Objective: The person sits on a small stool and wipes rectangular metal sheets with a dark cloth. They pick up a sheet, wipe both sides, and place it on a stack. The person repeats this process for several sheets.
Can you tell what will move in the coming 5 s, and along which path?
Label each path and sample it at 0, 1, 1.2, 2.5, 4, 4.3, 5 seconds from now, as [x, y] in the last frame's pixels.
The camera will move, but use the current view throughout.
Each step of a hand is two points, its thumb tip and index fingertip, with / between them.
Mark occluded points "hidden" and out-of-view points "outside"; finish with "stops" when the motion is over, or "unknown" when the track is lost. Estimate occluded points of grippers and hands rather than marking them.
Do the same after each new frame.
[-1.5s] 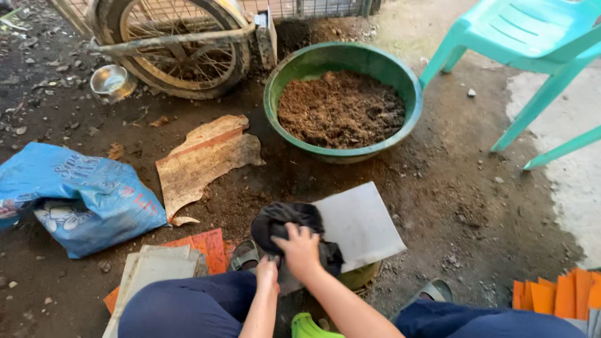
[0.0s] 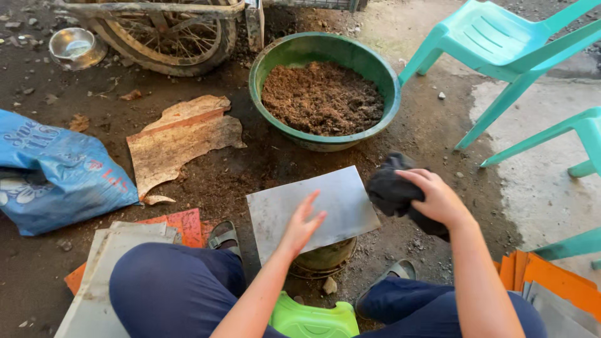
dark cloth: [402, 192] [399, 200] [404, 200] [386, 207] [305, 205] [392, 202] [330, 207]
gray metal sheet: [313, 214] [313, 214] [312, 212] [317, 231] [324, 231] [316, 229] [315, 227]
left hand: [324, 214]/[315, 191] [275, 221]/[262, 189] [276, 214]/[255, 188] [274, 212]/[256, 216] [273, 216]/[270, 221] [274, 216]/[270, 228] [272, 210]/[269, 207]
right hand: [415, 202]/[399, 172] [398, 202]/[415, 176] [404, 203]/[424, 179] [381, 208]/[401, 177] [295, 228]/[283, 212] [382, 216]/[378, 199] [323, 232]/[314, 218]

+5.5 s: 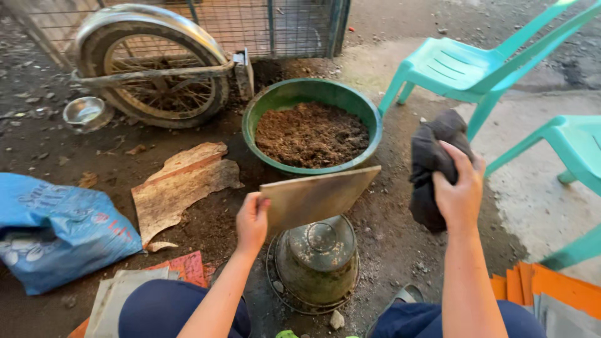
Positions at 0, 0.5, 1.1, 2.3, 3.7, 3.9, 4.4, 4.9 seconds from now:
dark cloth: [435, 167] [311, 181] [359, 207] [354, 164] [396, 220] [396, 206] [366, 235] [371, 259]
gray metal sheet: [317, 198] [302, 216] [297, 217] [320, 207] [298, 200] [286, 218] [281, 231] [388, 268]
left hand: [264, 200]/[263, 199] [259, 227]/[257, 227] [250, 225]/[249, 222] [299, 170]/[293, 168] [252, 176]/[250, 170] [234, 211]/[231, 202] [229, 223]/[226, 221] unknown
right hand: [438, 176]/[445, 148] [323, 197]/[311, 190] [360, 194]/[355, 166] [335, 159]/[323, 147] [404, 209]/[408, 190] [406, 199]/[410, 179] [374, 234]/[367, 215] [379, 235]/[383, 217]

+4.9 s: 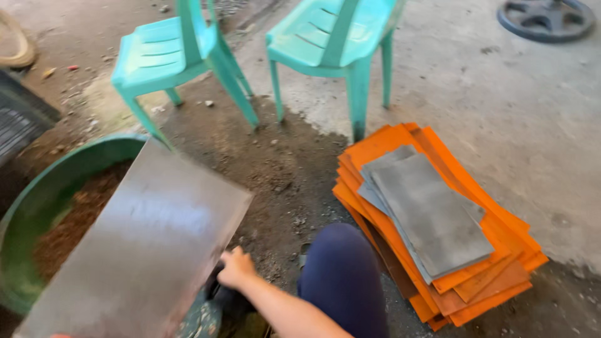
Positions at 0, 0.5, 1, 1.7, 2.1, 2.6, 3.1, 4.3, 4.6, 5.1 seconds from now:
dark cloth: [228, 293] [258, 269] [242, 272] [160, 320] [161, 323] [160, 326] [161, 327] [160, 321] [146, 335] [171, 310]
gray metal sheet: [273, 254] [364, 188] [310, 187] [310, 187] [310, 187] [310, 187] [304, 184] [420, 209] hidden hidden
right hand: [215, 268]/[207, 247] [220, 255]/[217, 238] [200, 264]/[208, 250] [201, 269]/[190, 248] [335, 212]/[337, 208] [336, 216]/[336, 217] [314, 199]/[316, 198] [432, 190]/[452, 178] [215, 242]/[194, 221] outside/[143, 314]

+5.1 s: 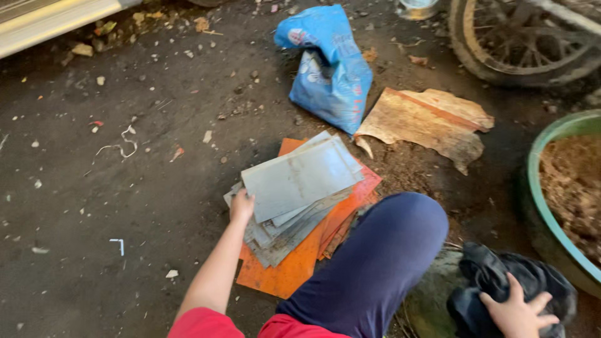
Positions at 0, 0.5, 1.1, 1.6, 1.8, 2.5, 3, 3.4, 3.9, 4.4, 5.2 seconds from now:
dark cloth: [507, 291] [509, 292] outside outside [498, 282] outside [467, 262] outside [546, 316] outside outside
gray metal sheet with a dirt streak: [300, 178] [300, 176] [391, 77] [511, 306] [517, 320] [505, 313] [503, 318] [488, 302] [492, 309] [509, 317] [519, 325]
left hand: [262, 181]/[251, 175] [269, 180]/[261, 186] [331, 101]/[325, 98] [466, 257]/[468, 256] [461, 266]/[457, 261] [456, 260]/[447, 250] [450, 254]/[448, 252] [451, 255]/[449, 255] [451, 259]/[447, 255] [457, 314]/[445, 311] [463, 298]/[455, 296]
right hand: [469, 284]/[512, 260] [482, 288]/[520, 262] outside outside [485, 291]/[483, 262] outside [447, 256]/[452, 236] outside/[589, 323] [507, 290]/[515, 273] outside outside

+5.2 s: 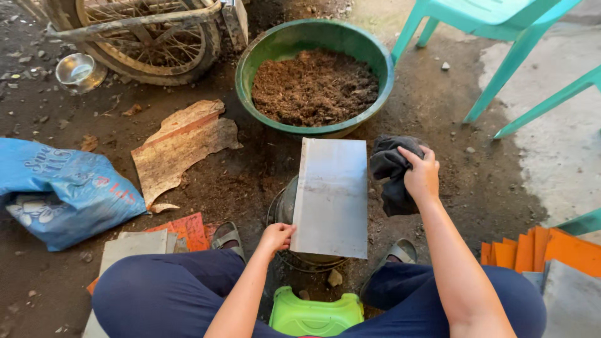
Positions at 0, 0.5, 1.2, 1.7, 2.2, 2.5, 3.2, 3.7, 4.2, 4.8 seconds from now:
dark cloth: [396, 174] [400, 174] [329, 175] [305, 194] [435, 174] [300, 168] [299, 197] [365, 168] [334, 176] [416, 197]
gray metal sheet with a dirt streak: [332, 198] [316, 204] [323, 209] [318, 214] [317, 214] [318, 212] [339, 214] [319, 215] [317, 209] [318, 205]
left hand: [300, 223]/[299, 226] [314, 259]/[312, 259] [278, 191]/[264, 185] [266, 207]/[265, 213] [266, 208]/[264, 214] [266, 210]/[267, 216] [282, 218]/[279, 220] [266, 216]/[264, 222] [268, 212]/[264, 218] [260, 202]/[249, 205]
right hand: [412, 167]/[398, 145] [415, 170]/[403, 148] [338, 179]/[323, 163] [306, 205]/[296, 197] [418, 151]/[412, 144] [295, 197]/[286, 187] [294, 221]/[283, 210] [358, 165]/[356, 161] [344, 192]/[334, 183] [429, 192]/[419, 175]

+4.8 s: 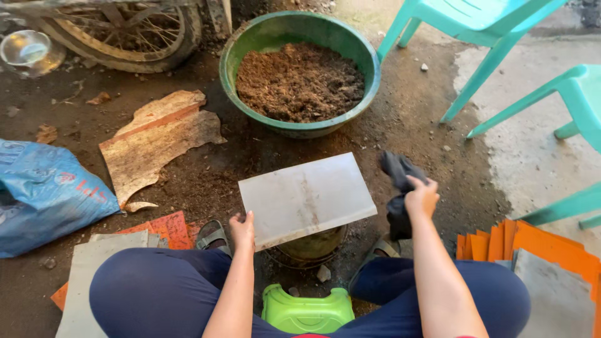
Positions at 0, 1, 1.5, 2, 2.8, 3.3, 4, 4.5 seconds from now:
dark cloth: [402, 192] [399, 191] [401, 194] [385, 175] [303, 184] [321, 182] [264, 200] [414, 187]
gray metal sheet with a dirt streak: [307, 201] [308, 143] [311, 204] [304, 207] [310, 208] [305, 216] [306, 209] [307, 210]
left hand: [248, 198]/[236, 202] [253, 141]/[253, 141] [276, 258]/[299, 248] [282, 237]/[281, 233] [278, 234]/[272, 233] [266, 237]/[264, 238] [243, 218]/[239, 225] [247, 213]/[245, 222]
right hand: [414, 188]/[405, 171] [418, 188]/[420, 160] [419, 190]/[420, 163] [411, 176]/[393, 153] [309, 190]/[298, 175] [335, 191]/[325, 181] [251, 210]/[243, 205] [405, 170]/[406, 162]

